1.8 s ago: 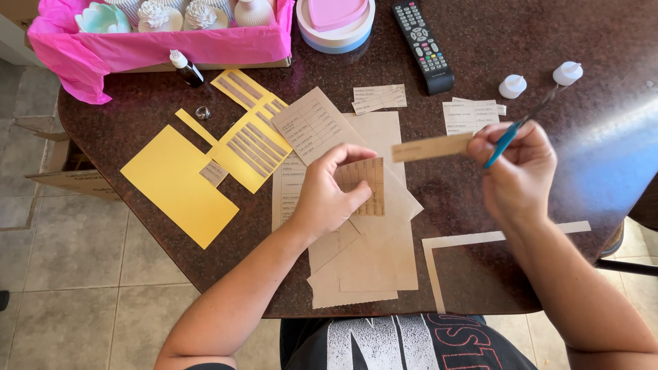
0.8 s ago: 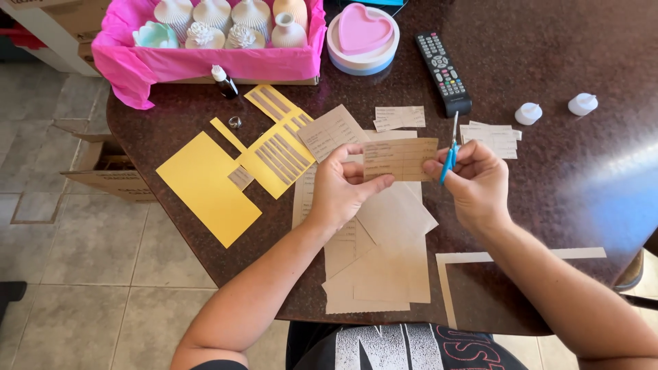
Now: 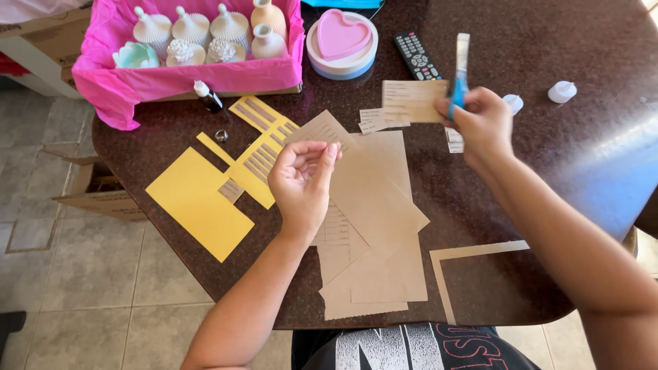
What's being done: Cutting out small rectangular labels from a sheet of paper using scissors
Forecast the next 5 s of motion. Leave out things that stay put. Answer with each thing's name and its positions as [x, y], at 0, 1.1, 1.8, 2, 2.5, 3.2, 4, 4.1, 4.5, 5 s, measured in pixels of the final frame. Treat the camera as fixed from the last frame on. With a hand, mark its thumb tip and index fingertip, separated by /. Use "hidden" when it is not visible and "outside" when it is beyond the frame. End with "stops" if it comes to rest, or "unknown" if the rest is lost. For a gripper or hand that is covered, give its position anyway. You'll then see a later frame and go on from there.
blue-handled scissors: [460, 82] [507, 192] [439, 190] [417, 198] [480, 154] [501, 141] [524, 43] [527, 43] [538, 45] [546, 39]
small rectangular brown printed label: [414, 102] [384, 120] [384, 120] [384, 120] hidden hidden hidden hidden hidden hidden
L-shaped paper offcut: [473, 251] [497, 172] [516, 171] stops
large brown paper sheet with thin tail: [365, 190] [365, 190] [340, 178] [341, 178] [369, 150] [365, 191] [456, 119] [504, 115] [529, 138] [525, 140]
left hand: [337, 147]/[326, 145] [296, 136]/[286, 140] [373, 268]/[388, 210] [376, 271]/[386, 204] [290, 134]/[276, 111] [323, 120]/[338, 129] [388, 108]/[411, 45] [400, 127]/[417, 58] [387, 111]/[409, 67] [386, 141]/[414, 58]
right hand: [440, 103]/[458, 102] [494, 199]/[478, 178] [434, 209]/[422, 210] [427, 219]/[436, 216] [482, 161]/[495, 158] [485, 158]/[499, 163] [484, 76]/[519, 69] [483, 80]/[520, 73] [489, 81]/[525, 80] [494, 77]/[528, 82]

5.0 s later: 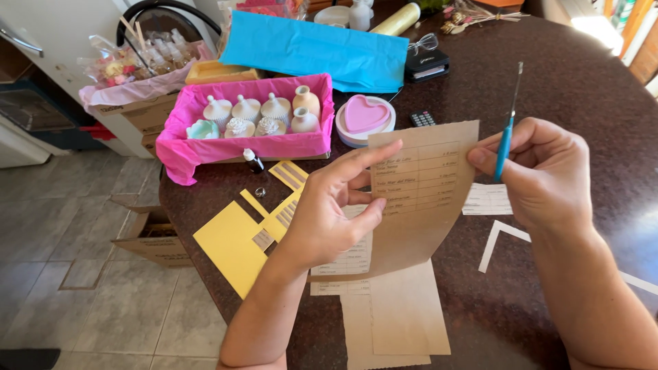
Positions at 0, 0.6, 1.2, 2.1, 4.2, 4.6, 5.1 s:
blue-handled scissors: [508, 129] [515, 127] [522, 122] [515, 136] [491, 275] [460, 229] [411, 262]
large brown paper sheet with thin tail: [416, 200] [423, 198] [427, 193] [440, 195] [383, 221] [385, 190] [351, 200]
left hand: [384, 201]/[399, 145] [382, 203]/[405, 150] [379, 207]/[408, 157] [424, 215]/[427, 216] [388, 245]/[392, 238] [375, 206]/[371, 193] [370, 210]/[357, 194]
right hand: [473, 155]/[500, 160] [478, 150]/[509, 156] [480, 144]/[505, 152] [479, 147]/[511, 161] [459, 288]/[445, 263] [431, 253]/[431, 246] [404, 277]/[403, 278]

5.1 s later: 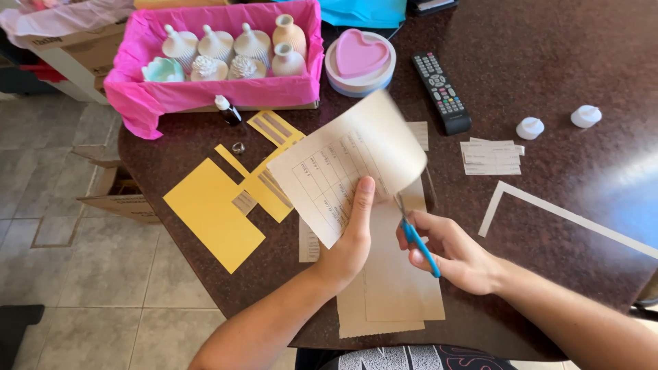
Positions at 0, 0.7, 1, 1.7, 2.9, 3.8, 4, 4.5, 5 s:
blue-handled scissors: [412, 232] [409, 229] [408, 229] [408, 227] [411, 226] [416, 222] [415, 220] [441, 228] [422, 249]
large brown paper sheet with thin tail: [350, 166] [351, 177] [350, 177] [349, 177] [357, 179] [374, 184] [373, 182] [385, 190] [375, 228]
left hand: [371, 177]/[355, 156] [373, 187]/[365, 165] [374, 189]/[364, 164] [373, 189]/[362, 165] [383, 191]/[373, 163] [397, 201]/[388, 176] [397, 201]/[387, 174] [305, 184]/[338, 125] [365, 240]/[380, 203]
right hand: [406, 250]/[402, 248] [405, 250]/[404, 248] [403, 250]/[404, 248] [403, 250]/[407, 254] [400, 248]/[414, 257] [406, 244]/[413, 253] [404, 244]/[413, 253] [443, 252]/[466, 252] [429, 275]/[455, 273]

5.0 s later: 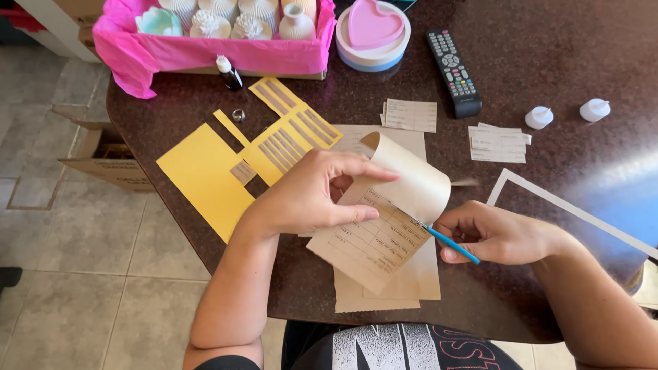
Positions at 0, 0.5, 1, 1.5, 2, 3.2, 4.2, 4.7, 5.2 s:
blue-handled scissors: [432, 231] [424, 232] [422, 231] [422, 232] [423, 233] [425, 236] [478, 273] [418, 190] [414, 219]
large brown paper sheet with thin tail: [391, 206] [393, 202] [391, 205] [391, 204] [393, 205] [398, 205] [393, 179] [395, 225] [395, 225]
square brown paper piece with price table: hidden hidden hidden hidden hidden hidden [340, 252] [324, 241] [383, 267]
left hand: [379, 218]/[399, 181] [378, 219]/[400, 182] [377, 220]/[399, 182] [377, 220]/[399, 182] [377, 222]/[400, 183] [381, 226]/[405, 184] [350, 226]/[382, 186] [342, 229]/[347, 175] [383, 219]/[396, 178]
right hand: [438, 258]/[462, 258] [425, 256]/[452, 262] [427, 257]/[453, 261] [427, 256]/[448, 263] [426, 254]/[447, 259] [407, 249]/[398, 227] [489, 295]/[504, 274] [410, 210]/[409, 195] [405, 241]/[422, 219]

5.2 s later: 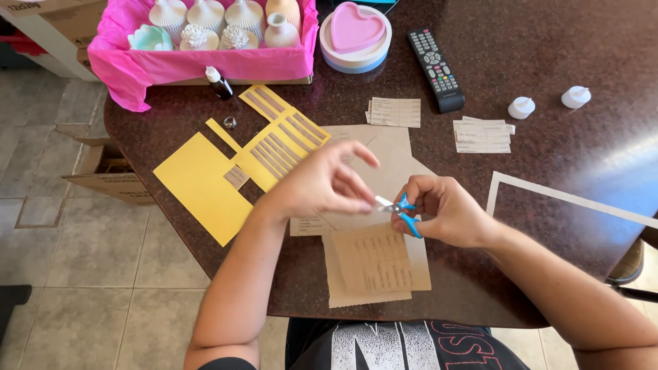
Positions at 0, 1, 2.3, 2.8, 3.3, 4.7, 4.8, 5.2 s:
blue-handled scissors: [400, 211] [403, 197] [403, 198] [402, 198] [401, 197] [416, 223] [424, 216] [419, 205]
square brown paper piece with price table: [372, 259] [344, 130] [356, 142] [355, 142] [353, 140] [376, 119] [377, 118] [387, 124]
left hand: [366, 212]/[377, 172] [372, 154]/[347, 121] [382, 164]/[372, 148] [382, 164]/[373, 150] [381, 163]/[373, 149] [364, 152]/[359, 165] [364, 153]/[362, 162] [371, 159]/[375, 159]
right hand: [392, 232]/[407, 211] [393, 214]/[390, 212] [393, 219]/[395, 224] [393, 217]/[395, 223] [392, 217]/[399, 226] [421, 244]/[433, 247] [437, 242]/[444, 248] [423, 226]/[438, 233]

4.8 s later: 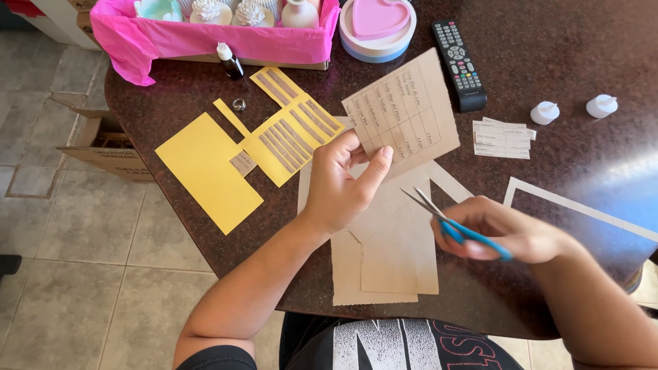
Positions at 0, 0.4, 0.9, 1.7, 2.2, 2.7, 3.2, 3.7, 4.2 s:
blue-handled scissors: [447, 223] [439, 210] [430, 204] stops
square brown paper piece with price table: [402, 114] [413, 121] [413, 125] [416, 128] [416, 127] [415, 127] [413, 128] [422, 139] [420, 139]
left hand: [389, 151]/[385, 161] [395, 159]/[398, 158] [403, 160]/[401, 164] [406, 168]/[404, 176] [406, 168]/[404, 176] [407, 166]/[403, 173] [405, 165]/[404, 168] stops
right hand: [463, 253]/[464, 257] [445, 232]/[457, 240] [424, 225]/[437, 234] [423, 222]/[429, 230] [423, 223]/[431, 231] [423, 224]/[436, 235] stops

